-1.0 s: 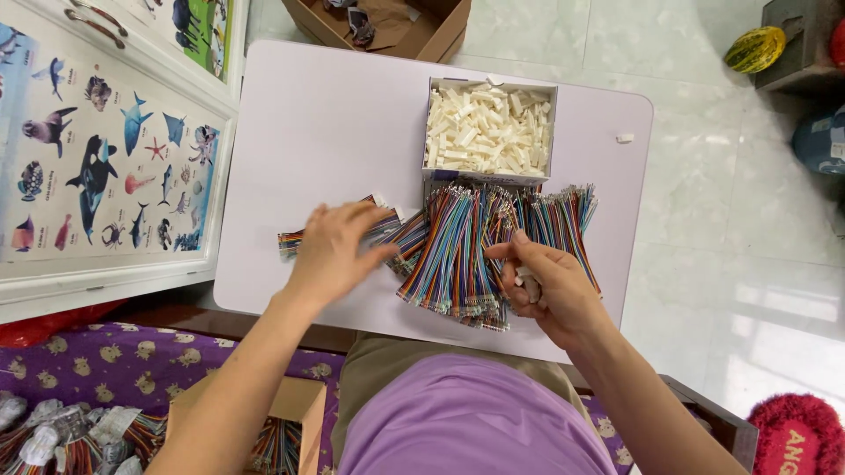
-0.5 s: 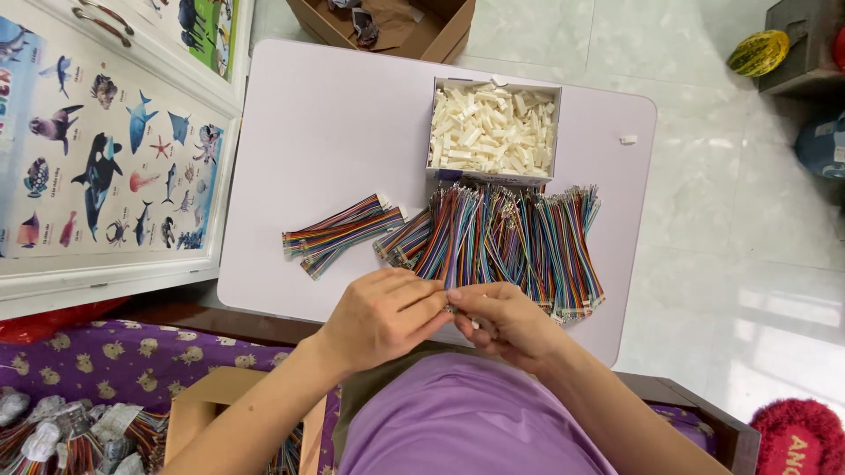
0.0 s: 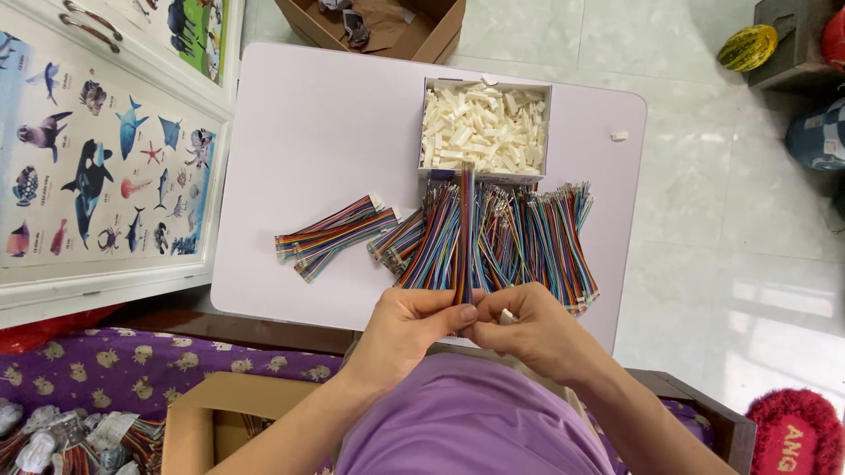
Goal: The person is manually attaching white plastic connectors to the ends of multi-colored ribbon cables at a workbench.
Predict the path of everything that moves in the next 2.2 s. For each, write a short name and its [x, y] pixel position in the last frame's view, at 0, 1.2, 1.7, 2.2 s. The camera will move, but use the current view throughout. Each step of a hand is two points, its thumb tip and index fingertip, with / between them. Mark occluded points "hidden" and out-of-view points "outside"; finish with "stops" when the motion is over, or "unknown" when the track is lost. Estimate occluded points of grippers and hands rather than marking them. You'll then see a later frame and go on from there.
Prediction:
multi-colored ribbon cable: [465, 237] [441, 333] [438, 329] [429, 326]
left hand: [469, 311]/[484, 307] [485, 291]/[495, 298] [473, 287]/[483, 294] [471, 284]/[484, 295]
right hand: [472, 328]/[481, 343] [502, 255]/[478, 269] [512, 245]/[516, 291] [498, 252]/[471, 268]

